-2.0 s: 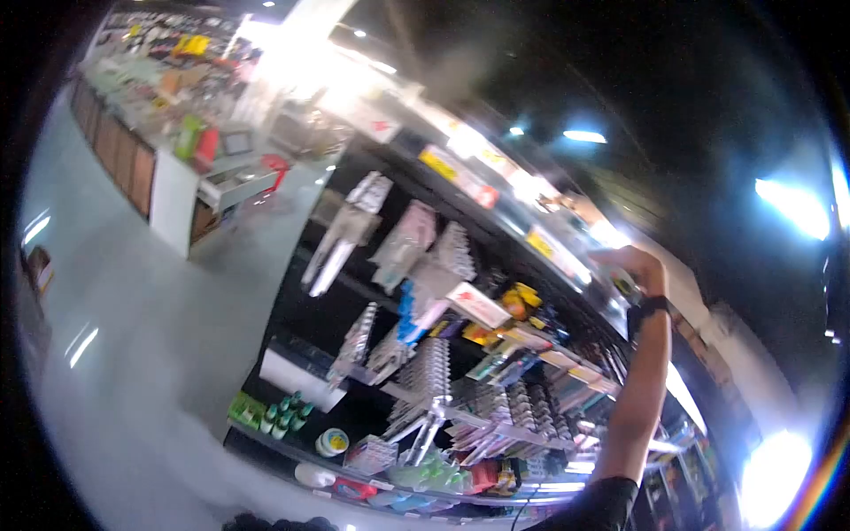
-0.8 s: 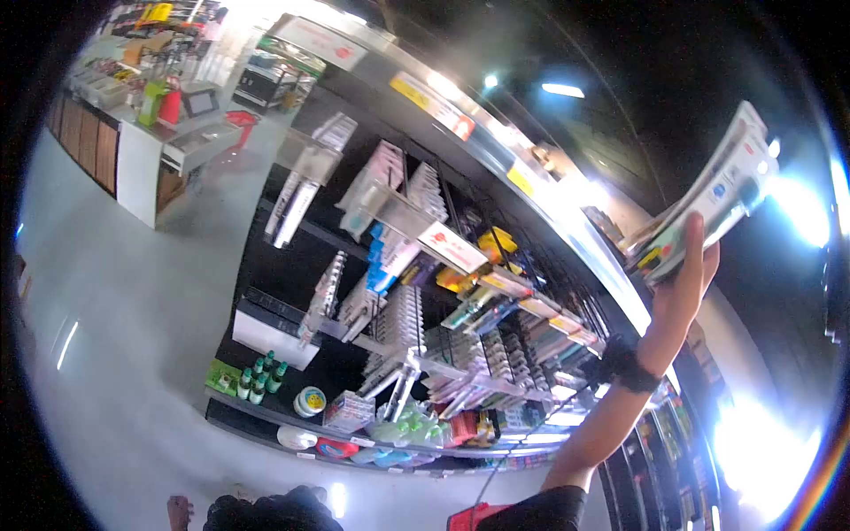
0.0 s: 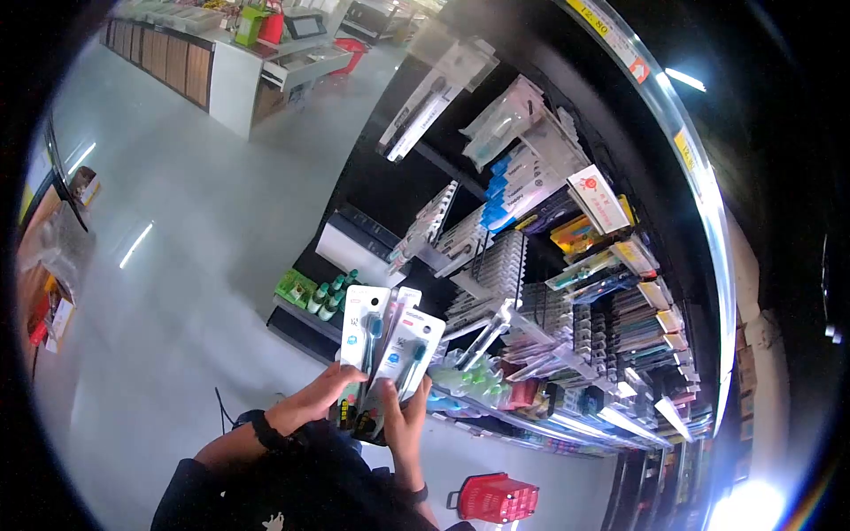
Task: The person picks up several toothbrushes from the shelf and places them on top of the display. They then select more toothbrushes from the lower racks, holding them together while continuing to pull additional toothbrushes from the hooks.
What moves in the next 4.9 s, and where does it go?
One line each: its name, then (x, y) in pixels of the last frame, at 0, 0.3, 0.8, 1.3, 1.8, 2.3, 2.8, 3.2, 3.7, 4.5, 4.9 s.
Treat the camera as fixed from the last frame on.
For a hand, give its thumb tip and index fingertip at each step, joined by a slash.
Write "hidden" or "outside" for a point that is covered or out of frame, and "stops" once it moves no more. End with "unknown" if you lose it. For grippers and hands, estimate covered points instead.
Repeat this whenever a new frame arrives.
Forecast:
green toothbrush in white pack: (402, 365) (407, 371) (385, 376) (464, 428) (501, 469) (508, 416) (520, 358) (515, 349) (513, 340) (513, 345) (512, 327)
purple toothbrush in white pack: (390, 335) (375, 347) (354, 351) (342, 353) (343, 431) (348, 456) (317, 464) (319, 444) (319, 441) (325, 435) (319, 439)
green toothbrush in white pack: (360, 342) (350, 334) (322, 333) (315, 329) (329, 415) (341, 450) (309, 461) (310, 440) (312, 438) (319, 433) (312, 437)
left hand: (366, 375)/(379, 367) (356, 362)/(368, 356) (346, 366)/(346, 347) (335, 380)/(328, 356) (348, 437)/(341, 427) (356, 464)/(345, 448) (329, 463)/(321, 462) (331, 449)/(316, 440) (336, 451)/(325, 444) (335, 442)/(325, 436) (327, 442)/(321, 437)
right hand: (393, 380)/(403, 367) (397, 378)/(404, 367) (383, 398)/(396, 378) (463, 454)/(462, 445) (506, 476)/(504, 475) (516, 428)/(514, 422) (525, 364)/(525, 361) (519, 356)/(521, 356) (517, 350)/(516, 352) (521, 352)/(517, 355) (516, 340)/(511, 340)

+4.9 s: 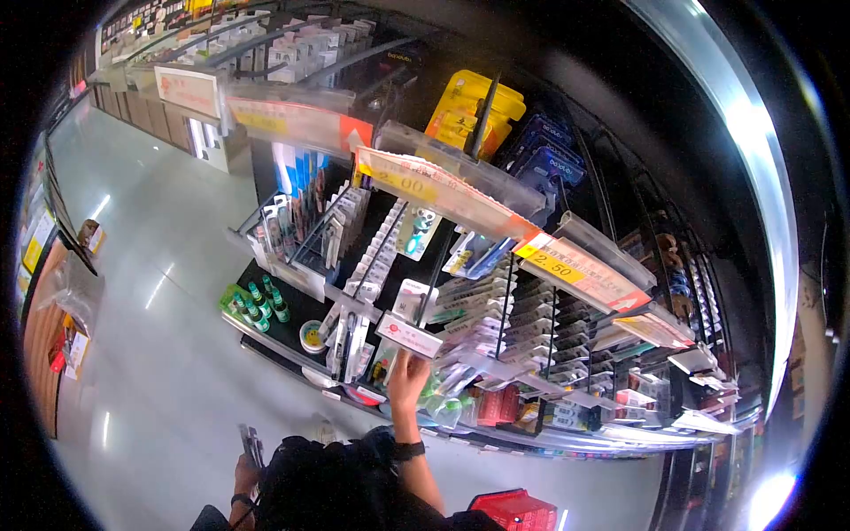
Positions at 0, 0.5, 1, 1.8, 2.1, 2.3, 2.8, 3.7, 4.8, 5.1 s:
green toothbrush in white pack: (405, 325) (427, 285) hidden hidden hidden hidden hidden hidden hidden hidden
purple toothbrush in white pack: (254, 449) (245, 418) (314, 392) (419, 358) (428, 359) (423, 354) (426, 352) (421, 346) hidden hidden
green toothbrush in white pack: (247, 446) (238, 414) (276, 390) (248, 427) (250, 469) (251, 470) (254, 455) (254, 439) (306, 383) (372, 384)
pink toothbrush in white pack: hidden hidden hidden hidden hidden hidden hidden hidden (265, 377) (307, 362)
left hand: (260, 452)/(258, 448) (254, 431)/(241, 409) (306, 418)/(293, 382) (263, 435)/(257, 428) (264, 481)/(259, 478) (262, 480)/(260, 480) (267, 467)/(260, 466) (266, 450)/(262, 450) (290, 410)/(288, 392) (315, 387)/(312, 374)
right hand: (410, 343)/(409, 342) (423, 299)/(432, 290) (352, 398)/(352, 369) (409, 358)/(418, 348) (419, 349)/(429, 346) (414, 344)/(426, 338) (419, 338)/(428, 333) (414, 340)/(426, 341) (340, 394)/(337, 371) (371, 372)/(377, 363)

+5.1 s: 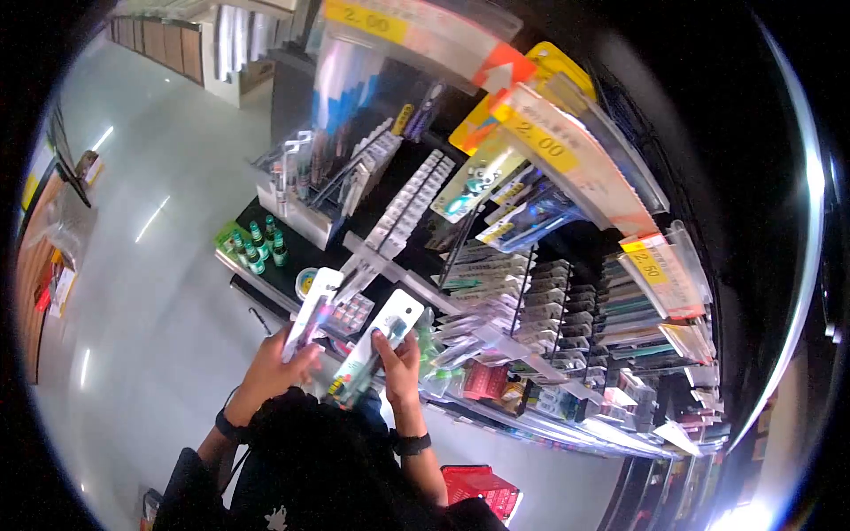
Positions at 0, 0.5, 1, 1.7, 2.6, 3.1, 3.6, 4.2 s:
green toothbrush in white pack: (377, 345) (420, 316) (421, 312) (416, 297) (433, 306) (425, 302) (435, 275) (448, 247)
pink toothbrush in white pack: (311, 315) (240, 362) (225, 411) (229, 394) (244, 384) (239, 399) (243, 386) (243, 381)
left hand: (317, 344)/(314, 329) (250, 361)/(251, 360) (236, 413)/(237, 421) (241, 406)/(238, 408) (255, 404)/(248, 405) (250, 412)/(250, 416) (252, 399)/(249, 399) (249, 390)/(249, 390)
right hand: (378, 333)/(384, 323) (423, 302)/(434, 296) (421, 301)/(444, 294) (417, 300)/(434, 299) (427, 299)/(440, 301) (421, 300)/(434, 297) (431, 280)/(436, 280) (406, 277)/(425, 263)

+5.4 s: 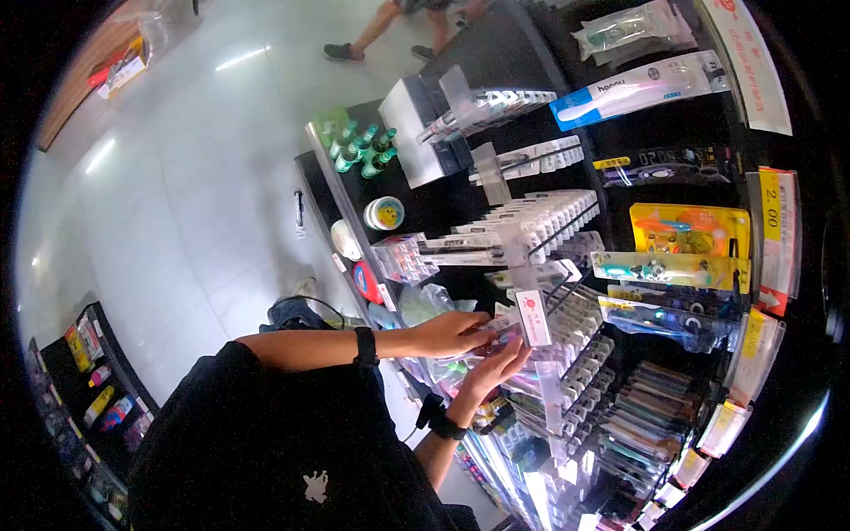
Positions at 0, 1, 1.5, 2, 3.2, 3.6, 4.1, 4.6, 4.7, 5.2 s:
pink toothbrush in white pack: (494, 329) (511, 319) (521, 315) (526, 311) (530, 297) (562, 268) hidden hidden hidden hidden
left hand: (493, 334)/(492, 328) (513, 315)/(511, 314) (520, 314)/(520, 310) (532, 303)/(528, 305) (535, 290)/(529, 288) (548, 273)/(543, 269) (401, 304)/(402, 289) (230, 230)/(226, 227) (239, 238)/(237, 232) (240, 234)/(239, 236)
right hand: (521, 337)/(530, 330) (552, 357)/(565, 335) (554, 360)/(570, 339) (556, 364)/(577, 340) (552, 362)/(555, 342) (538, 358)/(535, 348) (386, 304)/(386, 297) (307, 198)/(308, 207) (293, 210)/(297, 218) (300, 227)/(313, 228)

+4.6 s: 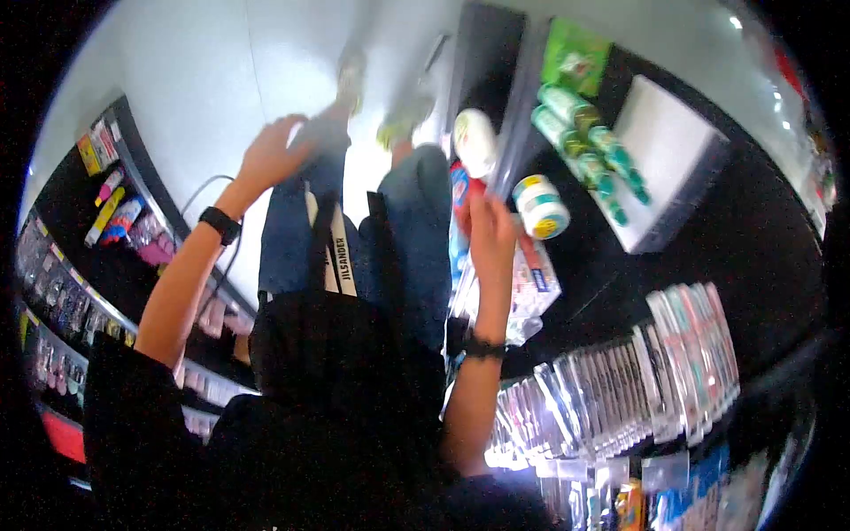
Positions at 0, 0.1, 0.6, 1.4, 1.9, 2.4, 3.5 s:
black toothbrush in slim pack: (433, 57) (433, 57) (441, 58) (371, 166) (525, 442) (604, 411) (641, 410)
left hand: (317, 136)/(310, 117) (328, 135)/(328, 115) (332, 130)/(330, 129) (259, 54)/(270, 48) (477, 447)/(500, 419) (600, 428)/(593, 410) (658, 363)/(671, 347)
right hand: (475, 193)/(466, 195) (433, 112)/(433, 120) (424, 72)/(439, 79) (431, 224)/(459, 205) (509, 468)/(557, 494) (597, 438)/(600, 430) (587, 493)/(599, 487)

